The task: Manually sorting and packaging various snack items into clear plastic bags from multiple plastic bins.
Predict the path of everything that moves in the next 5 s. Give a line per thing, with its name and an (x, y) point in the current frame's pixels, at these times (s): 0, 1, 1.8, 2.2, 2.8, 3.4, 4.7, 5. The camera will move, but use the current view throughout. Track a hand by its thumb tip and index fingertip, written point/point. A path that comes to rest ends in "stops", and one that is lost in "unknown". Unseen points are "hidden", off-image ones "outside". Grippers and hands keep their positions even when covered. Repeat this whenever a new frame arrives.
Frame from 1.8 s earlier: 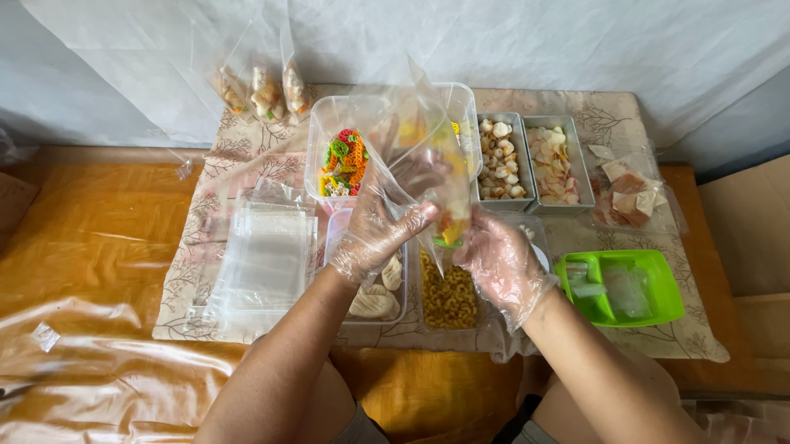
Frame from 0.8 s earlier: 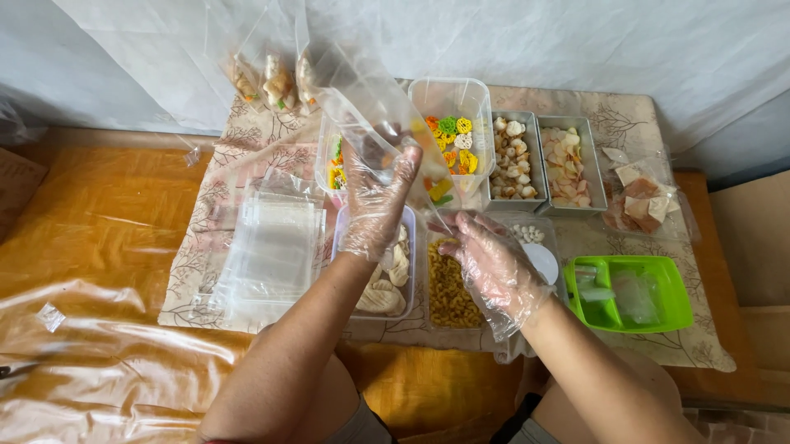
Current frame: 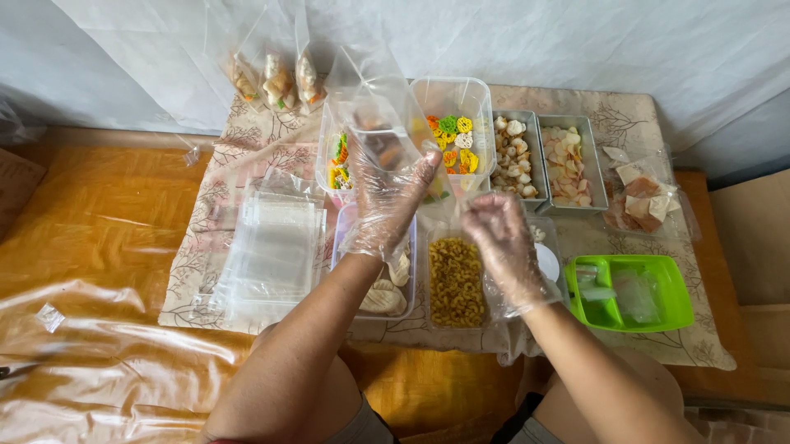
clear plastic snack bag: (393, 136) (449, 191) (459, 185) (461, 186) (453, 188) (465, 167) (495, 176) (492, 178)
left hand: (442, 157)/(366, 109) (426, 175)/(425, 171) (425, 156)/(415, 153) (443, 156)/(420, 158) (410, 152)/(419, 163) (427, 172)/(426, 168) (476, 161)/(453, 165) (464, 160)/(457, 163)
right hand: (461, 214)/(469, 203) (479, 193)/(492, 190) (511, 189)/(512, 178) (568, 178)/(569, 166) (494, 192)/(500, 178) (517, 165)/(520, 165) (563, 179)/(558, 165) (558, 176)/(556, 161)

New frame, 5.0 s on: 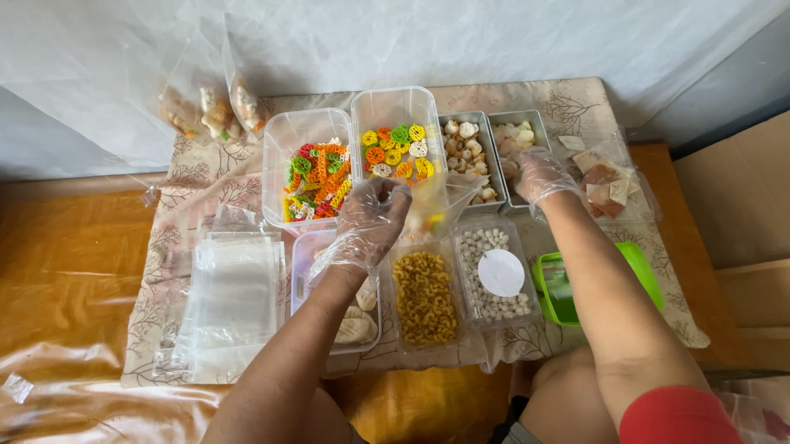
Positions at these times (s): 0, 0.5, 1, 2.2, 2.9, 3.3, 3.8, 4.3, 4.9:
clear plastic snack bag: (441, 203) (445, 205) (437, 207) (424, 217) stops
handful of pale pink-edged chips: (521, 162) (518, 161) (516, 159) (521, 171) (504, 141) (424, 173) (409, 178) stops
left hand: (407, 191)/(404, 191) (425, 205)/(423, 194) (414, 210)/(414, 200) (403, 208)/(396, 221) (403, 207)/(400, 221) (406, 213)/(405, 216) (410, 214)/(414, 209) stops
right hand: (519, 179)/(515, 163) (521, 181)/(517, 163) (519, 185)/(502, 155) (517, 164)/(525, 156) (503, 135)/(504, 120) (425, 175)/(416, 165) (408, 183)/(401, 176) (413, 185)/(407, 180) (423, 186)/(414, 181)

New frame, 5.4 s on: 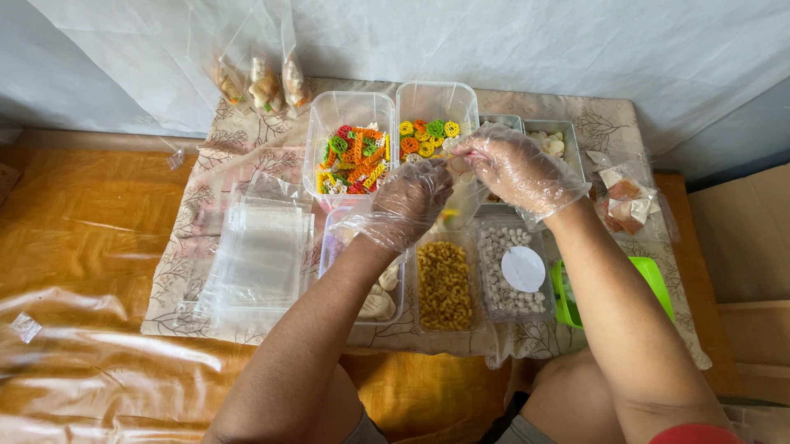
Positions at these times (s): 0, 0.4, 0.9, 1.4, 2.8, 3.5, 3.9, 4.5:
small bunch of pale pink-edged chips: hidden hidden hidden hidden (542, 184) (554, 178) (561, 161) (462, 150)
right hand: (470, 160)/(460, 156) (469, 161)/(459, 157) (465, 166)/(462, 159) (459, 163)/(461, 163) (542, 199)/(545, 178) (553, 182)/(551, 170) (565, 159)/(566, 151) (471, 165)/(466, 156)

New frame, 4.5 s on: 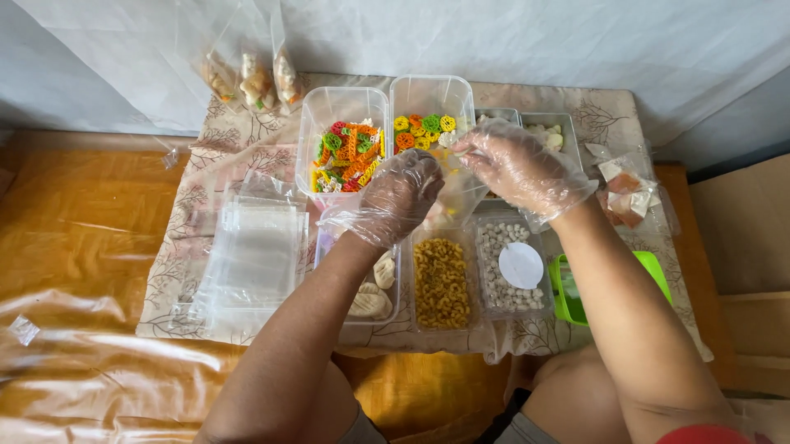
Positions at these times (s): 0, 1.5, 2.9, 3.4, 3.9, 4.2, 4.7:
clear plastic snack bag: (452, 191) (450, 198) (450, 202) (451, 206) (446, 207) (447, 209) (439, 197)
small bunch of pale pink-edged chips: (456, 144) (447, 158) (452, 160) (454, 159) (452, 160) (449, 165) hidden
right hand: (465, 159)/(459, 151) (460, 170)/(460, 164) (459, 162)/(457, 160) (461, 164)/(459, 162) (474, 169)/(462, 168) (472, 173)/(453, 166) (479, 180)/(475, 159)

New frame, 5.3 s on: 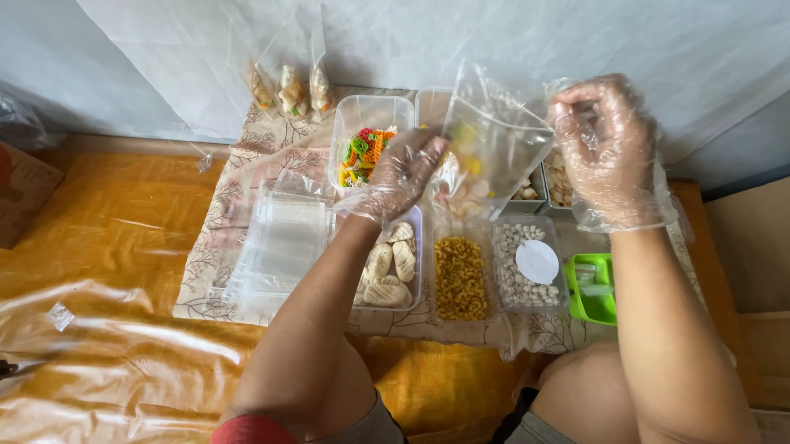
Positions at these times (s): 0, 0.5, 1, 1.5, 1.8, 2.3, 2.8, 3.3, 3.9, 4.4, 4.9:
clear plastic snack bag: (481, 148) (409, 121) (393, 117) (412, 113) (428, 115) (465, 145) (492, 170) (492, 149) (483, 136) (465, 166) (460, 179)
ridged oval white cracker: (380, 260) (380, 260) (372, 254) (366, 250) (376, 249) (582, 145) (593, 140) (484, 169) (468, 162) (454, 192) (452, 197)
left hand: (442, 142)/(440, 120) (358, 101)/(374, 106) (338, 98)/(350, 105) (354, 94)/(371, 108) (369, 95)/(385, 109) (433, 130)/(437, 137) (460, 150)/(460, 165) (450, 134)/(457, 144) (450, 123)/(452, 134) (443, 164)/(439, 160) (433, 160)/(436, 154)
right hand: (553, 105)/(561, 100) (444, 192)/(442, 190) (372, 252)/(362, 257) (376, 254)/(366, 239) (389, 246)/(386, 233) (607, 178)/(625, 139) (624, 157)/(634, 126) (577, 145)/(594, 116) (528, 147)/(530, 141) (495, 177)/(501, 174) (489, 183)/(491, 177)

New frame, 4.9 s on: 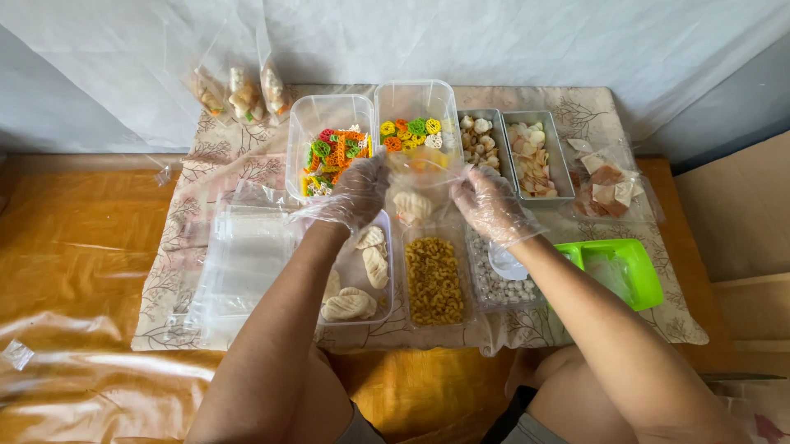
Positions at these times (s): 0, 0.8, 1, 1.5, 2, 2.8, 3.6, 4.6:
clear plastic snack bag: (420, 185) (441, 162) (454, 155) (427, 188) stops
ridged oval white cracker: (412, 205) (429, 184) (428, 181) (421, 204) stops
flat square white cracker: (625, 192) (625, 192) (625, 192) (625, 192) hidden hidden (616, 192) (605, 200)
right hand: (448, 187)/(451, 182) (495, 150)/(494, 146) (506, 140)/(508, 140) (512, 165)/(507, 156) (618, 206)/(623, 197) (596, 203)/(601, 196) (632, 191)/(630, 188) (614, 197)/(622, 186)

